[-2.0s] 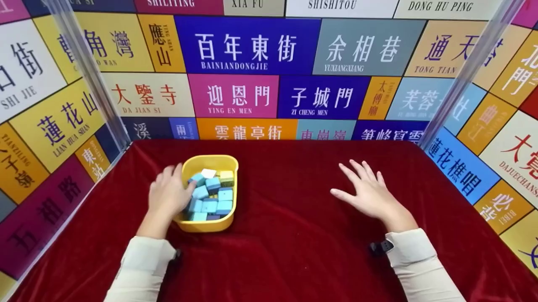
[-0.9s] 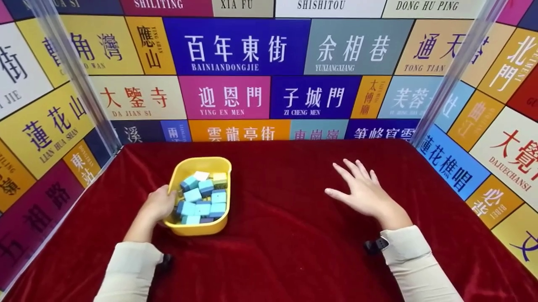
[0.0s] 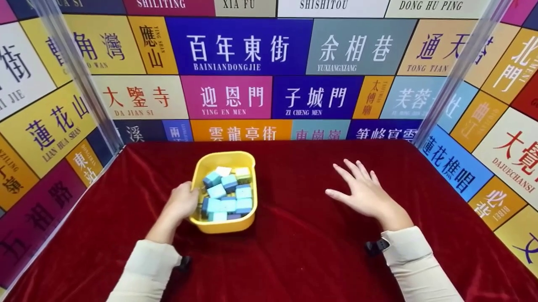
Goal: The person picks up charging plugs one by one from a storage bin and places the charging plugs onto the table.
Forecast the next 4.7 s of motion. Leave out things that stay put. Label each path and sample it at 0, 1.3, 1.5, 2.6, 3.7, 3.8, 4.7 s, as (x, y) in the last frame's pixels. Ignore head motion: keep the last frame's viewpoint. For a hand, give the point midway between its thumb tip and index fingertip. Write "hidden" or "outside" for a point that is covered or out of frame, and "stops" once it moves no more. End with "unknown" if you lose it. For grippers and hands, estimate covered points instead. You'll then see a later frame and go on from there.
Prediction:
yellow plastic storage bin: (224, 191) (240, 200) (240, 200) (247, 207) stops
left hand: (204, 186) (221, 192) (221, 193) (228, 198) (229, 194) stops

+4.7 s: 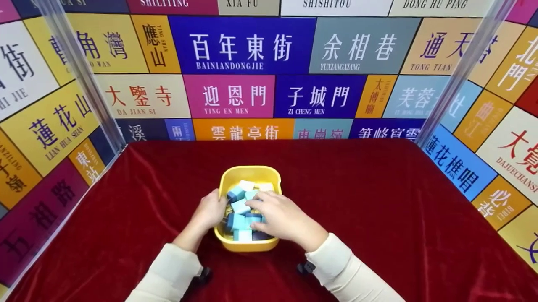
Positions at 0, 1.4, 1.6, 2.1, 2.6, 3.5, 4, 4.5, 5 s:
two-tone blue charging plug: (251, 221) (254, 215) (257, 207) (274, 188) (292, 180) (299, 187) (298, 191) stops
right hand: (254, 212) (258, 210) (259, 202) (278, 184) (296, 175) (304, 182) stops

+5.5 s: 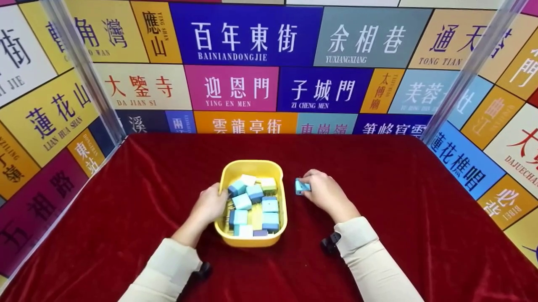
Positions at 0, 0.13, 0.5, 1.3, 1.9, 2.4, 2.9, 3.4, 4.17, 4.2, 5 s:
two-tone blue charging plug: (271, 221) (271, 221) (271, 221) (271, 221) (271, 221) (271, 221) (271, 221) (271, 221) (265, 221) (265, 221) (259, 212)
right hand: (305, 182) (306, 182) (307, 183) (307, 183) (292, 177) (268, 200) (272, 216) (274, 217) (275, 216) (275, 215) (263, 208)

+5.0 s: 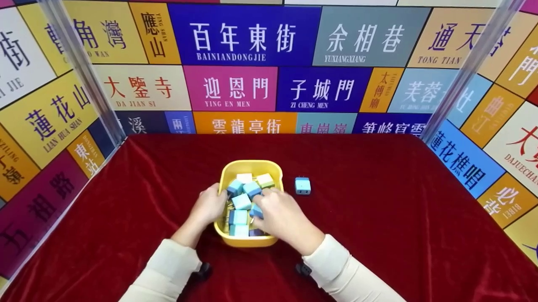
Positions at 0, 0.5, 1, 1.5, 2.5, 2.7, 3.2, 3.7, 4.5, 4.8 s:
two-tone blue charging plug: (258, 212) (257, 219) (260, 221) (260, 218) (260, 220) (260, 220) (260, 217) (260, 209) (276, 189) (284, 183)
right hand: (263, 208) (259, 217) (270, 217) (266, 217) (265, 217) (265, 217) (263, 214) (262, 205) (277, 186) (285, 179)

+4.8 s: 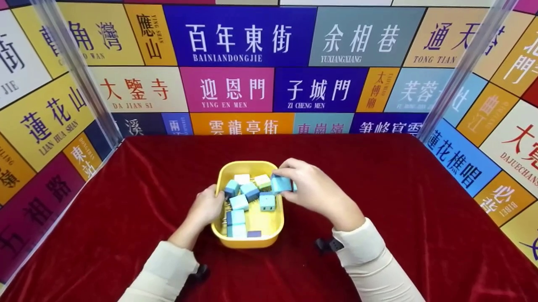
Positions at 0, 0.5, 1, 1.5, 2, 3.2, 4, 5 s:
two-tone blue charging plug: (281, 184) (296, 177) (306, 176) (315, 177) (318, 181) (317, 186) stops
right hand: (282, 180) (296, 173) (307, 171) (316, 172) (321, 174) (321, 180) stops

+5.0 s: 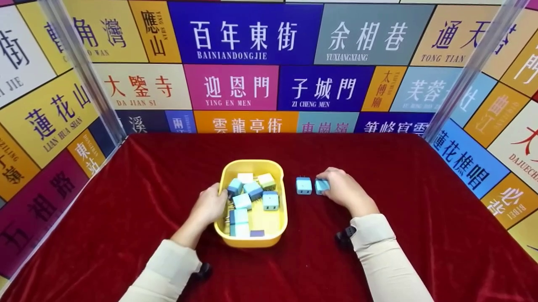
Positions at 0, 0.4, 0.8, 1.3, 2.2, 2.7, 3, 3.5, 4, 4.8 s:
two-tone blue charging plug: (271, 200) (271, 200) (271, 200) (271, 200) (271, 200) (271, 200) (268, 202) (267, 205) (265, 214) (263, 217)
right hand: (326, 181) (326, 179) (326, 175) (317, 170) (282, 183) (271, 198) (270, 198) (271, 204) (269, 212) (268, 211)

